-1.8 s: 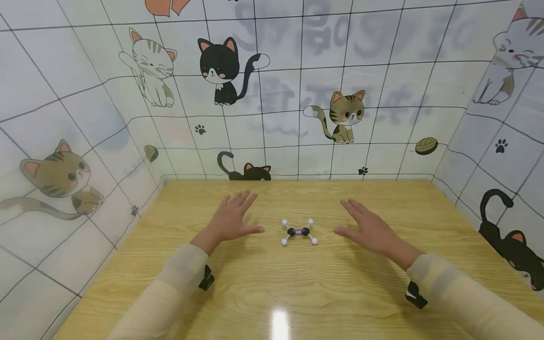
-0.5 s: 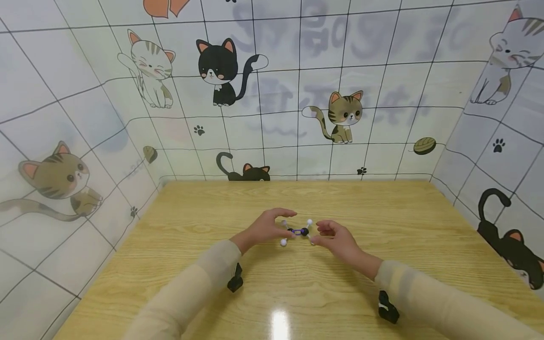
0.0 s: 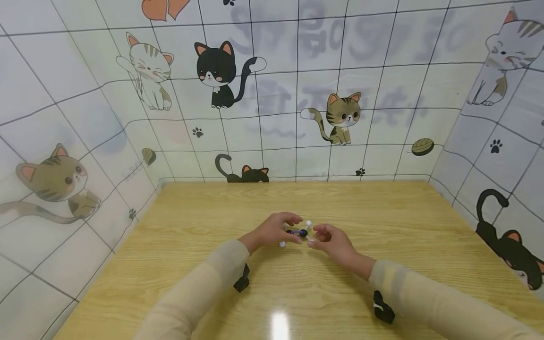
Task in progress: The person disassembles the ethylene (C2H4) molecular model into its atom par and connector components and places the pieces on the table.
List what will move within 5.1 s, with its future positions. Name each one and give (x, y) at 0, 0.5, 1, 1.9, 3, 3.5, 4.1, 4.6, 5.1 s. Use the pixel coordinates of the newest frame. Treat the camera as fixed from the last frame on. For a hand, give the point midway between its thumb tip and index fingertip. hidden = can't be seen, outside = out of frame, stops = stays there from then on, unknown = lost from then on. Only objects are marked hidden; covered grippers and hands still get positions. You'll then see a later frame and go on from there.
ethylene molecular model with black atoms: (296, 233) (297, 232) (298, 232) (295, 231) (289, 227) (288, 227) (279, 223) (276, 225) (275, 226)
white hydrogen atom ball: (311, 243) (313, 238) (314, 239) (312, 233) (305, 227) (305, 226) (313, 223) (331, 214) (347, 205)
white hydrogen atom ball: (308, 224) (305, 221) (306, 222) (299, 218) (290, 213) (290, 211) (281, 209) (275, 210) (274, 212)
thin white connector rod: (307, 238) (308, 235) (309, 236) (306, 232) (299, 226) (299, 226) (290, 222) (287, 222) (287, 224)
left hand: (306, 231) (308, 233) (310, 234) (305, 232) (303, 228) (302, 227) (293, 224) (290, 225) (288, 226)
right hand: (315, 236) (314, 240) (315, 241) (313, 234) (306, 227) (306, 228) (315, 223) (333, 213) (349, 204)

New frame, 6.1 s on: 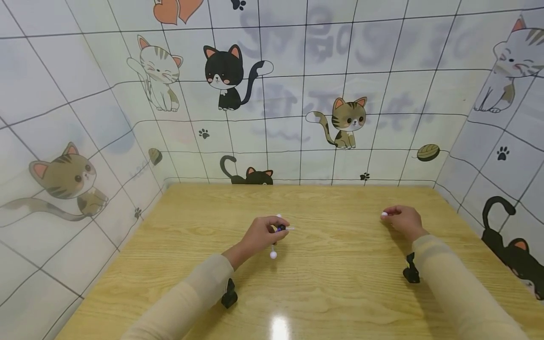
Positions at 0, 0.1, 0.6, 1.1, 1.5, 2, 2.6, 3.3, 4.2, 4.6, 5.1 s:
ethylene molecular model with black atoms: (278, 229) (278, 228) (279, 229) (279, 230) (280, 230) (281, 231) (282, 233) (284, 235) stops
white hydrogen atom ball: (279, 216) (279, 216) (280, 217) (280, 217) (280, 218) (281, 218) (282, 219) (285, 221) stops
thin white connector rod: (290, 228) (290, 228) (291, 229) (290, 230) (291, 230) (292, 230) (293, 233) (295, 235) stops
right hand: (387, 215) (386, 216) (384, 217) (385, 217) (385, 214) (367, 211) (334, 221) (312, 232) (303, 239) stops

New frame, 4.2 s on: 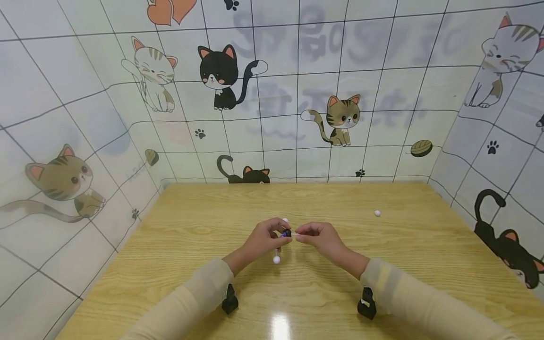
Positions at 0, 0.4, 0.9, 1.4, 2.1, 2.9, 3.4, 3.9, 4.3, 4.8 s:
white hydrogen atom ball: (286, 220) (285, 220) (285, 218) (285, 216) (278, 217) (280, 219) (284, 220) (293, 223) (297, 228) (296, 229)
thin white connector rod: (294, 233) (295, 233) (295, 232) (295, 230) (309, 223) (317, 215) stops
right hand: (300, 236) (299, 234) (299, 234) (300, 231) (315, 223) (321, 215) stops

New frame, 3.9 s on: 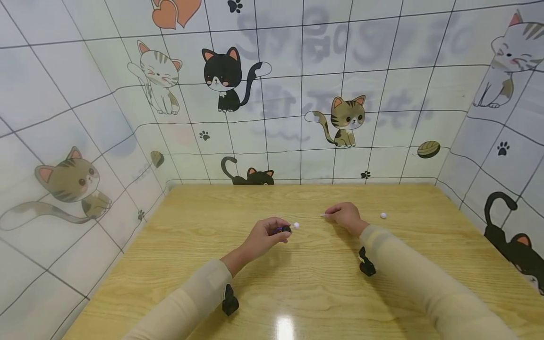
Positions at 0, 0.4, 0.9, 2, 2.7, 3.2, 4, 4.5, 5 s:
white hydrogen atom ball: (297, 225) (300, 230) (300, 231) (302, 235) stops
thin white connector rod: (292, 227) (295, 231) (295, 232) (296, 236) stops
left hand: (293, 231) (296, 236) stops
right hand: (330, 214) (329, 216) (328, 216) (321, 219) (311, 235) (309, 239) stops

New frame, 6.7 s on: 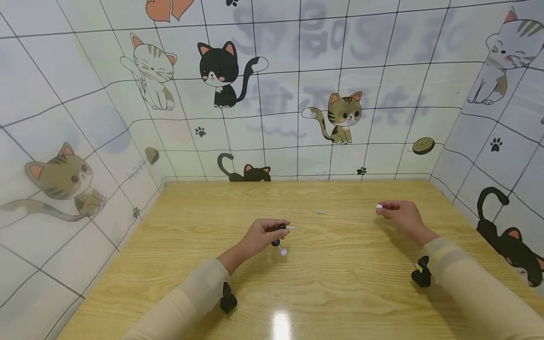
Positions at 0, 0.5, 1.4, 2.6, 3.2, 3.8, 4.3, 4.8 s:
white hydrogen atom ball: (379, 207) (391, 208) (390, 214) stops
thin white connector rod: (291, 228) (291, 228) (294, 231) (295, 233) (296, 233) stops
right hand: (382, 206) (393, 208) (392, 213) (390, 209) (348, 215) (315, 230) (306, 234) (303, 236)

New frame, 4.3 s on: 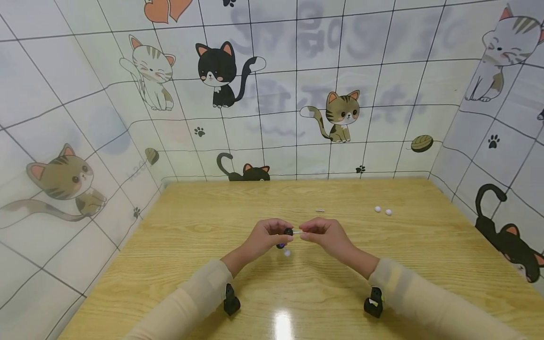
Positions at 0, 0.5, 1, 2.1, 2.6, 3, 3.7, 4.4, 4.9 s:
ethylene molecular model with black atoms: (285, 238) (286, 238) (285, 238) (288, 238) (288, 239) (288, 239) (273, 233) (276, 235) (279, 238)
thin white connector rod: (298, 231) (298, 233) (297, 233) (300, 233) (300, 233) (301, 233) (324, 216) stops
left hand: (296, 234) (297, 234) (296, 234) (299, 235) (299, 234) (300, 235) (283, 226) (286, 229) (289, 232)
right hand: (304, 233) (301, 234) (300, 234) (305, 235) (305, 235) (306, 234) (330, 216) (326, 214) (326, 215)

